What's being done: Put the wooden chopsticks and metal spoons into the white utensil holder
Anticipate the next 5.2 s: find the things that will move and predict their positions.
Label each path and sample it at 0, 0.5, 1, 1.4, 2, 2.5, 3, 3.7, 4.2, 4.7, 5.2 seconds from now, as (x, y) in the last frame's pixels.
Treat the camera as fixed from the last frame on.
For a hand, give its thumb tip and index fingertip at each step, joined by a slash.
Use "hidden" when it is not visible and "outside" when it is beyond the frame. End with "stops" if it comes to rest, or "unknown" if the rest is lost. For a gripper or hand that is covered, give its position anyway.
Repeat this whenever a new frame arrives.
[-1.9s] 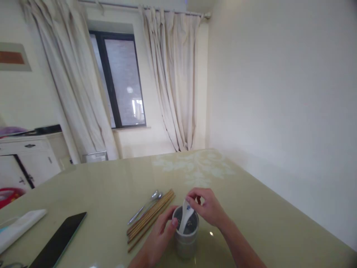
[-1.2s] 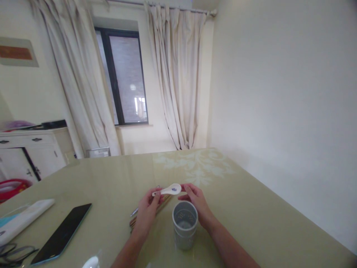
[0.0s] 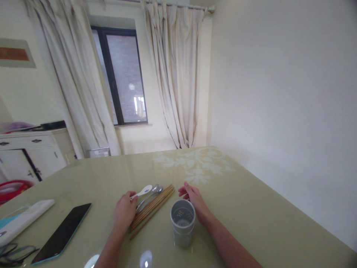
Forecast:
left hand: (134, 195)/(135, 195) (134, 195)/(135, 194) (134, 195)/(136, 194) (129, 195)/(134, 192) (135, 192)/(138, 189) (158, 205)/(159, 206) (157, 204)/(157, 203) (157, 203)/(161, 199) (158, 203)/(162, 199) (158, 203)/(160, 201) (152, 201)/(154, 202)

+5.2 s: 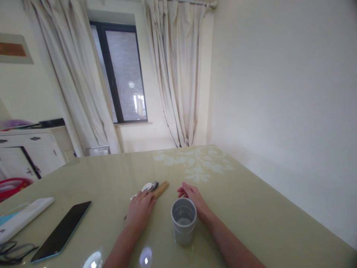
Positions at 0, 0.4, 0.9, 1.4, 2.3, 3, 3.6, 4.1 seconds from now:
wooden chopstick: hidden hidden hidden (158, 198) (174, 191) (189, 194) (182, 196) (182, 196)
wooden chopstick: hidden hidden hidden hidden hidden (159, 199) (171, 197) (202, 176)
left hand: (153, 199)/(154, 200) (152, 200)/(152, 202) (152, 201)/(153, 203) (153, 202)/(154, 202) (167, 196)/(170, 195) (154, 201)/(156, 203) (170, 198)/(171, 198) (152, 194)/(154, 194)
right hand: (183, 181)/(178, 192) (184, 180)/(179, 191) (184, 180)/(179, 191) (184, 180)/(179, 191) (180, 183)/(179, 186) (189, 179)/(185, 179) (176, 190)/(176, 198) (211, 167)/(210, 171)

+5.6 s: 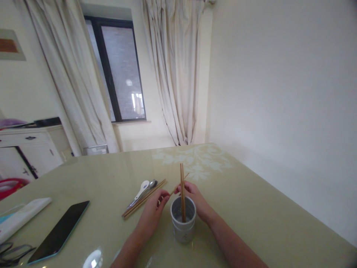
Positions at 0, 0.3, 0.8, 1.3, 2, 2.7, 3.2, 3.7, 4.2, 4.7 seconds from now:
wooden chopstick: (172, 194) (198, 176) (190, 186) (186, 192) hidden hidden hidden hidden hidden hidden
wooden chopstick: hidden hidden (157, 196) (168, 193) (211, 173) (188, 192) stops
wooden chopstick: hidden hidden hidden hidden hidden (170, 196) (209, 174) (192, 190) (192, 193) (192, 193)
wooden chopstick: hidden hidden hidden hidden hidden (143, 198) (154, 189) (155, 198) (171, 194) (212, 172)
metal spoon: hidden hidden hidden hidden hidden hidden hidden hidden (144, 193) (151, 186)
left hand: (169, 195)/(170, 199) (150, 194)/(153, 194) (150, 199)/(152, 200) (166, 194)/(167, 196) (147, 198)/(148, 197) (166, 196)/(168, 198) (148, 197)/(153, 196) (150, 198)/(152, 200) (170, 197)/(173, 197) (147, 197)/(151, 193)
right hand: (177, 185)/(177, 192) (204, 166)/(202, 170) (193, 173)/(192, 178) (181, 183)/(183, 194) (219, 163)/(218, 165) (177, 189)/(180, 197) (218, 163)/(216, 167) (193, 177)/(194, 183) (177, 188)/(176, 192) (225, 162)/(224, 164)

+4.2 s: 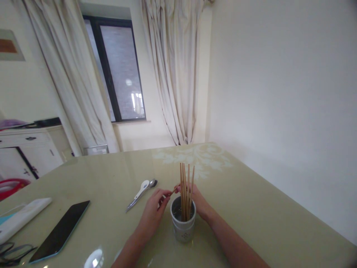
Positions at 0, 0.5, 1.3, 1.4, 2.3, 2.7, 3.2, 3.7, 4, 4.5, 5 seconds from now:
white ceramic spoon: (142, 189) (142, 189) (142, 189) (142, 189) (142, 189) (142, 189) (142, 189) (142, 189) (143, 187) (146, 188) (165, 189)
wooden chopstick: (171, 194) (212, 171) hidden hidden hidden hidden hidden hidden hidden hidden hidden
metal spoon: (144, 193) (151, 186) (159, 194) (162, 194) (217, 183) (197, 191) (189, 194) (189, 194) (189, 194) hidden hidden
metal spoon: (142, 194) (142, 194) (142, 194) (142, 194) (150, 187) (150, 189) (151, 195) (173, 190) (199, 171) (188, 196) (189, 200)
left hand: (170, 196)/(173, 196) (148, 196)/(151, 193) (154, 196)/(156, 199) (159, 195)/(161, 199) (145, 196)/(145, 191) (143, 197)/(146, 192) (145, 195)/(148, 196) (168, 195)/(173, 194) (149, 194)/(154, 189) (141, 194)/(144, 192) (163, 190)/(165, 194)
right hand: (177, 187)/(176, 191) (225, 161)/(224, 163) (191, 173)/(191, 187) (184, 179)/(186, 188) (221, 162)/(222, 165) (201, 171)/(201, 174) (195, 172)/(194, 185) (183, 180)/(183, 183) (213, 163)/(213, 166) (192, 179)/(189, 182) (184, 180)/(184, 183)

